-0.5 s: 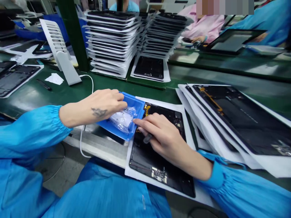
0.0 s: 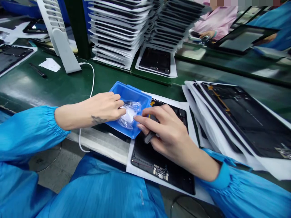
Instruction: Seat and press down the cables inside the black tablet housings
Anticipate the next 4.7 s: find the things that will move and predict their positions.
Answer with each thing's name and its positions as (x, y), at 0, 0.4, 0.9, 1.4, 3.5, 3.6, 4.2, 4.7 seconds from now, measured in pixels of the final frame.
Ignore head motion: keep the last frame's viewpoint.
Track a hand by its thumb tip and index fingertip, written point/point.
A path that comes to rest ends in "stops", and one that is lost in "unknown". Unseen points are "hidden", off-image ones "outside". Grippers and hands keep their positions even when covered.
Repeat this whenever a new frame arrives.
black tweezers: (150, 136) (143, 136) (140, 136) (137, 136) (189, 138) (168, 175) (139, 172) (162, 181)
left hand: (118, 110)/(115, 113) (120, 108)/(122, 111) (115, 111)/(120, 114) (122, 113)/(121, 113) (100, 124)/(96, 122) (106, 128)/(102, 124) (129, 142)/(129, 139) (138, 151)/(143, 156)
right hand: (141, 123)/(134, 119) (127, 134)/(125, 122) (124, 135)/(126, 122) (124, 133)/(129, 125) (164, 116)/(158, 114) (157, 150)/(148, 153) (137, 156)/(133, 161) (146, 161)/(145, 166)

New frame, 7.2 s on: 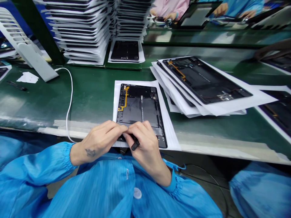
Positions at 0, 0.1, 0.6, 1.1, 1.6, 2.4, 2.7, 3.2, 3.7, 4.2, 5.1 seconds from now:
black tweezers: (135, 143) (135, 143) (134, 143) (133, 145) (132, 146) (136, 142) (134, 143) (131, 157) (129, 156) (128, 156) (134, 154)
left hand: (119, 134)/(128, 130) (119, 133)/(127, 128) (120, 131)/(121, 132) (119, 129)/(121, 130) (120, 128)/(121, 131) (121, 132)/(123, 130) (121, 134)/(124, 133) (115, 133)/(117, 135) (112, 132)/(115, 131) (106, 139)/(116, 132) (111, 140)/(116, 133)
right hand: (126, 131)/(125, 136) (126, 131)/(124, 136) (125, 131)/(124, 135) (126, 131)/(124, 134) (128, 131)/(124, 134) (125, 131)/(123, 136) (124, 131)/(122, 136) (125, 141)/(118, 136) (127, 138)/(119, 137) (126, 138)/(119, 135) (123, 145)/(122, 132)

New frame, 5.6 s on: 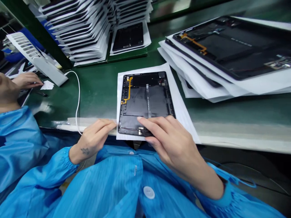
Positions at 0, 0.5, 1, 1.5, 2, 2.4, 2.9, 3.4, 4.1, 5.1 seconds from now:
left hand: (106, 129)/(119, 124) (115, 133)/(120, 129) (121, 135)/(123, 113) (124, 133)/(125, 114) (125, 132)/(125, 114) (124, 132)/(126, 114) (122, 131)/(125, 114) (122, 131)/(125, 114) (124, 134)/(123, 111) (123, 131)/(125, 114)
right hand: (144, 136)/(139, 118) (150, 131)/(137, 120) (133, 130)/(121, 128) (132, 131)/(121, 128) (140, 126)/(125, 122) (136, 130)/(124, 128) (123, 132)/(127, 132) (125, 131)/(127, 134) (136, 128)/(124, 124) (123, 132)/(129, 135)

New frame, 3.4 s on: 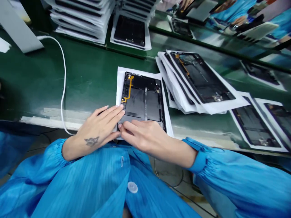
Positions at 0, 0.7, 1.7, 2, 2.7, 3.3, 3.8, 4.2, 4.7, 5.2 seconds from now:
black tweezers: hidden hidden hidden hidden (226, 179) (146, 168) (158, 167) (149, 132) (144, 134) (163, 142)
left hand: (121, 130)/(124, 112) (122, 134)/(123, 110) (121, 131)/(123, 113) (120, 129)/(124, 111) (106, 132)/(123, 122) (108, 130)/(124, 125) (111, 132)/(123, 127) (120, 136)/(129, 127) (113, 136)/(122, 131) (119, 135)/(123, 129)
right hand: (126, 132)/(125, 134) (135, 129)/(123, 124) (124, 133)/(128, 136) (123, 131)/(125, 136) (223, 168)/(189, 149) (130, 147)/(130, 141) (142, 144)/(142, 139) (135, 126)/(130, 131) (130, 129)/(126, 133) (146, 133)/(140, 136)

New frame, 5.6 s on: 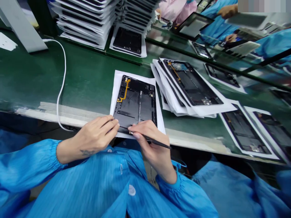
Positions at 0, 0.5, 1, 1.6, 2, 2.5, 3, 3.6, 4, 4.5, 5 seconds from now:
black tweezers: (149, 139) (153, 139) (154, 145) (128, 144) (128, 133) (146, 133) (142, 134) hidden hidden hidden (208, 167)
black tablet housing on white sheet: (135, 106) (135, 106) (135, 106) (135, 106) (132, 95) (149, 26) (133, 34) stops
black tablet housing on white sheet: (191, 82) (191, 82) (191, 82) (191, 82) (191, 82) (191, 82) (191, 82) (187, 80) (190, 82) (189, 73) (133, 101)
left hand: (114, 130)/(119, 125) (115, 128)/(120, 125) (121, 132)/(125, 127) (111, 128)/(113, 131) (114, 88)/(114, 106) outside (138, 16)/(133, 9) (138, 85)/(159, 81) (131, 92)/(149, 89) (213, 70)/(192, 82) (128, 103)/(123, 99)
right hand: (133, 131)/(127, 132) (139, 132)/(133, 132) (140, 137)/(134, 136) (123, 135)/(128, 134) (134, 120)/(127, 126) (147, 124)/(142, 127) (145, 124)/(141, 127) (225, 112)/(204, 106) (223, 111)/(204, 107) (219, 92)/(205, 94) (183, 159)/(167, 144)

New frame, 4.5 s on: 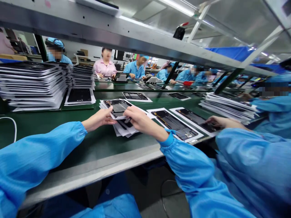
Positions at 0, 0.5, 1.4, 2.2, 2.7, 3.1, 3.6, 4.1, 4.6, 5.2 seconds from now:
black tweezers: hidden (119, 175) (89, 177) (78, 183) (76, 190) (74, 192) (74, 187) (74, 183) (71, 179) (72, 183)
black tablet housing on white sheet: (119, 108) (90, 141) stops
left hand: (119, 108)/(119, 114) (76, 147)/(78, 143) (65, 169)/(67, 173) (66, 168)/(67, 167) (62, 170)/(64, 170) (50, 177)/(62, 165) (52, 181)/(65, 167) (49, 181)/(64, 165) (46, 181)/(61, 166) (50, 177)/(60, 168)
right hand: (130, 117)/(125, 120) (107, 178)/(98, 171) (85, 166)/(74, 163) (76, 167)/(71, 174) (71, 174)/(66, 169) (70, 175)/(65, 171) (70, 177)/(73, 155) (64, 193)/(66, 169) (68, 181)/(64, 164) (72, 177)/(64, 166)

